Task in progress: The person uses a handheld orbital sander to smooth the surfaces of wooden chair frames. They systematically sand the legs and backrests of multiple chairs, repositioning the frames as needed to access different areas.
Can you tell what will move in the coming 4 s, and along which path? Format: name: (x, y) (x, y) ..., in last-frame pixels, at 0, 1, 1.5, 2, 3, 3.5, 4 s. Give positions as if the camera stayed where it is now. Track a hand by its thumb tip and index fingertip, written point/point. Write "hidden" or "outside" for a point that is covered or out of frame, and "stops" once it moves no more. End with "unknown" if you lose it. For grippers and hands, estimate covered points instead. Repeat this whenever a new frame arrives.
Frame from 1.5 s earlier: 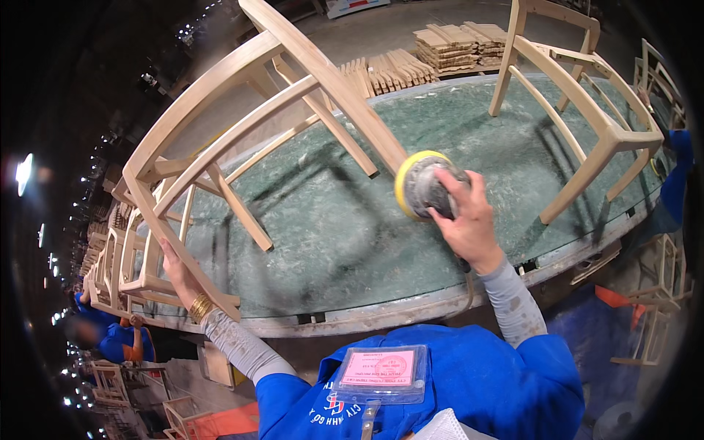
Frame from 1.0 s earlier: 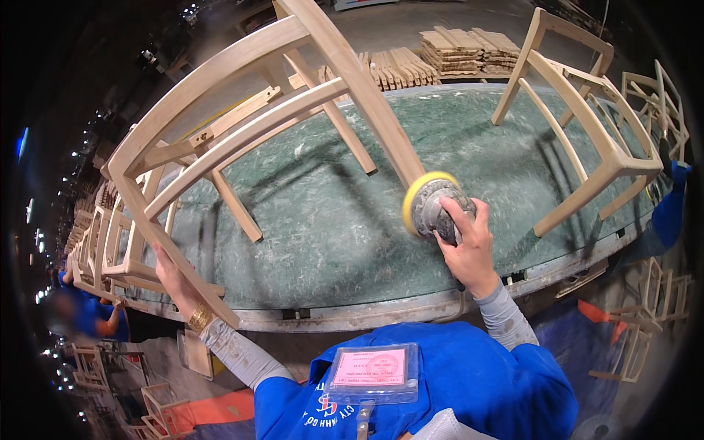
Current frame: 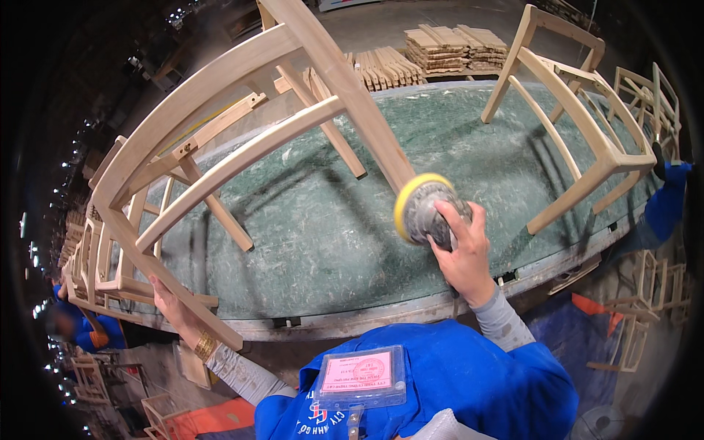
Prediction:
orbital sander with yellow pad: (430, 211) (418, 174) (395, 168) (400, 168) (412, 169) (410, 166) (416, 162)
right hand: (434, 238)/(438, 201) (427, 205)/(428, 158) (412, 196)/(396, 148) (415, 195)/(402, 149) (423, 193)/(418, 144) (422, 192)/(416, 144) (424, 187)/(424, 138)

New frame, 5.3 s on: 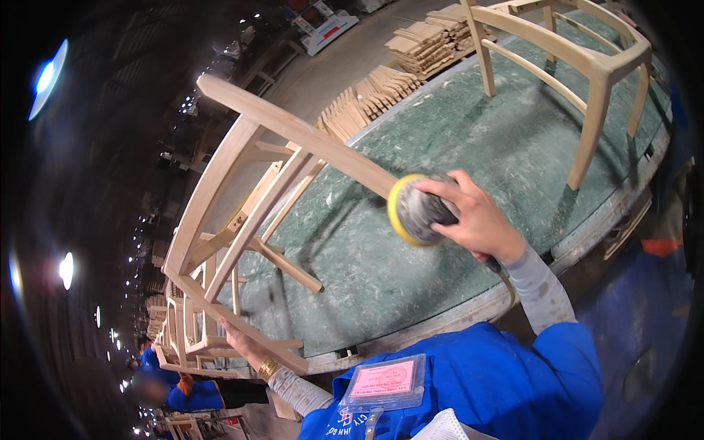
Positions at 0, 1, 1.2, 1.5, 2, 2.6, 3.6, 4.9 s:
orbital sander with yellow pad: (421, 209) (434, 207) (473, 232) (489, 233) (397, 194) (514, 273) (196, 320) (192, 314)
wooden chair frame: (253, 203) (257, 197) (251, 201) (263, 208) (262, 205) (247, 215) (228, 259) (226, 255)
left hand: (218, 320)/(240, 322) (225, 324)/(245, 325) (224, 323)/(242, 322) (219, 321)/(238, 321) (219, 318)/(237, 319) (228, 313)/(244, 311) (288, 331)/(269, 314) (288, 334)/(273, 318)
right hand: (439, 225)/(421, 185) (454, 225)/(441, 188) (488, 248)/(481, 214) (498, 253)/(498, 218) (417, 214)/(398, 175) (525, 279)/(521, 246) (211, 322)/(176, 312) (211, 322)/(176, 308)

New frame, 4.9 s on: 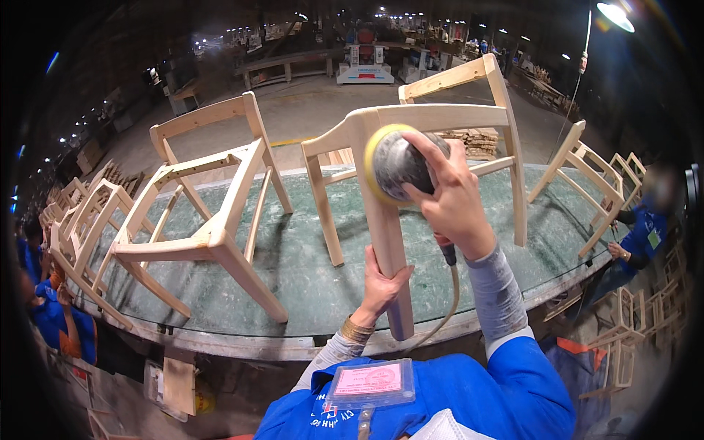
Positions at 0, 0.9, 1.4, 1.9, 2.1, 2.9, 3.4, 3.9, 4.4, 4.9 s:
orbital sander with yellow pad: (403, 164) (383, 101) (389, 106) (359, 98) (431, 77) (378, 108) (406, 160) (377, 161) (377, 151) (377, 159)
wooden chair frame: (409, 152) (405, 150) (411, 145) (411, 146) (421, 144) (407, 147) (408, 142) (398, 142) stops
right hand: (411, 191)/(410, 137) (395, 113)/(395, 63) (396, 123)/(397, 72) (369, 115)/(358, 67) (432, 89)/(447, 47) (388, 119)/(387, 69) (413, 183)/(418, 133) (386, 184)/(380, 132) (391, 173)/(385, 120) (392, 178)/(385, 124)

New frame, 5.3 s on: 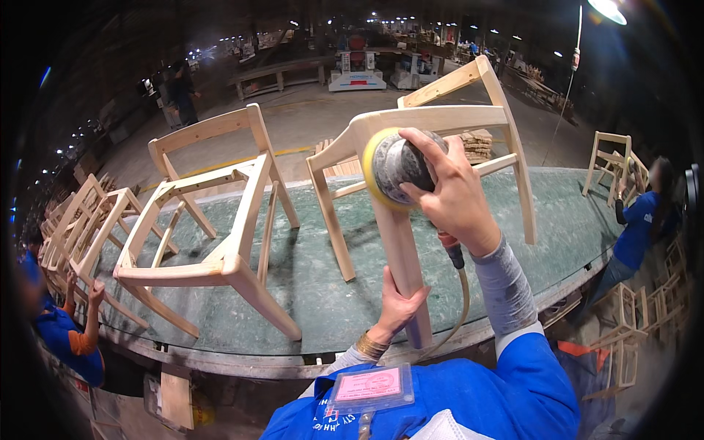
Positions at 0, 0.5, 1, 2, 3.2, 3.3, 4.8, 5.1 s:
orbital sander with yellow pad: (401, 166) (427, 206) (402, 174) (377, 81) (449, 293) (447, 294) (455, 294) (455, 294)
wooden chair frame: (409, 156) (409, 155) (408, 156) (404, 158) (419, 165) (417, 166) (417, 176) (418, 173)
left hand: (429, 286)/(406, 269) (427, 286)/(405, 266) (426, 283)/(405, 265) (427, 282)/(406, 262) (364, 244)/(395, 249) (361, 246)/(391, 250) (348, 225)/(336, 208) (400, 161)/(395, 120)
right hand: (415, 191)/(410, 136) (438, 224)/(436, 169) (418, 187)/(407, 131) (387, 89)/(380, 43) (447, 291)/(461, 273) (447, 291)/(462, 273) (433, 313)/(427, 317) (433, 311)/(430, 326)

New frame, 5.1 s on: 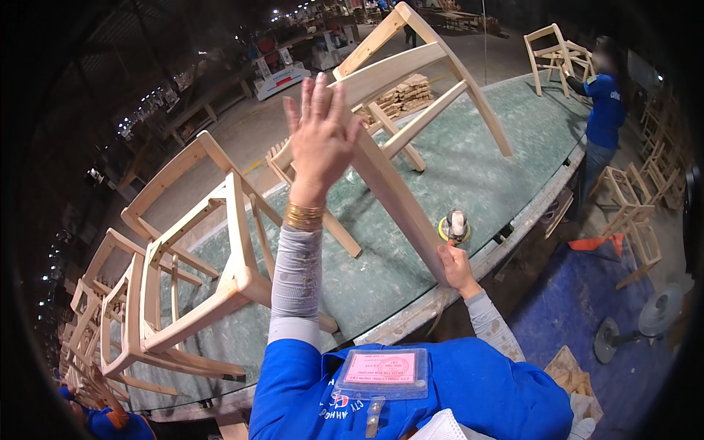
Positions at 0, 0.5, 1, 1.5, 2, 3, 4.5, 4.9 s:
wooden chair frame: (376, 126) (371, 113) (383, 112) (398, 114) (387, 114) (396, 122) (398, 91) (381, 93)
left hand: (357, 122)/(338, 89) (344, 113)/(318, 82) (347, 155)/(305, 114) (279, 107)/(291, 118) (280, 108)/(276, 115) (330, 234)/(301, 231) (335, 189)/(316, 192) (336, 179)/(319, 185)
right hand: (442, 244)/(446, 260) (425, 236)/(430, 250) (423, 271)/(427, 261) (430, 298)/(425, 278) (427, 296)/(423, 276) (436, 289)/(441, 272) (498, 138)/(487, 156) (454, 224)/(467, 208)

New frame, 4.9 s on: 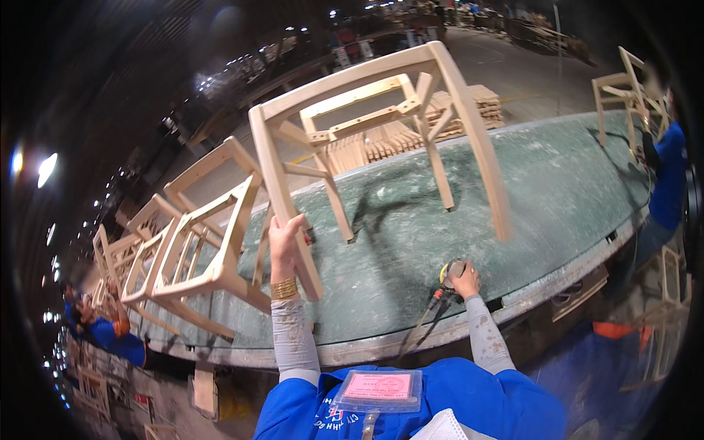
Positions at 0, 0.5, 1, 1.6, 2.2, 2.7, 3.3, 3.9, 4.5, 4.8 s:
orbital sander with yellow pad: (454, 275) (458, 277) (458, 276) (462, 275) (442, 288) (429, 300) (382, 245) (230, 176) (227, 186) (268, 137)
wooden chair frame: (368, 130) (374, 129) (382, 136) (381, 132) (371, 132) (340, 148) (316, 149) (333, 156) stops
left hand: (301, 215)/(291, 216) (299, 217)/(301, 222) (286, 214)/(292, 217) (283, 206)/(290, 210) (282, 217)/(309, 218) (310, 221)/(324, 213) (319, 229)/(333, 215) (336, 261)/(353, 249) stops
right hand: (449, 271)/(472, 258) (450, 273)/(463, 255) (449, 273)/(458, 257) (453, 275)/(458, 256) (441, 290)/(446, 265) (437, 299)/(443, 273) (408, 253)/(427, 221) (284, 162)/(262, 122) (282, 172)/(258, 133) (320, 127)/(302, 82)

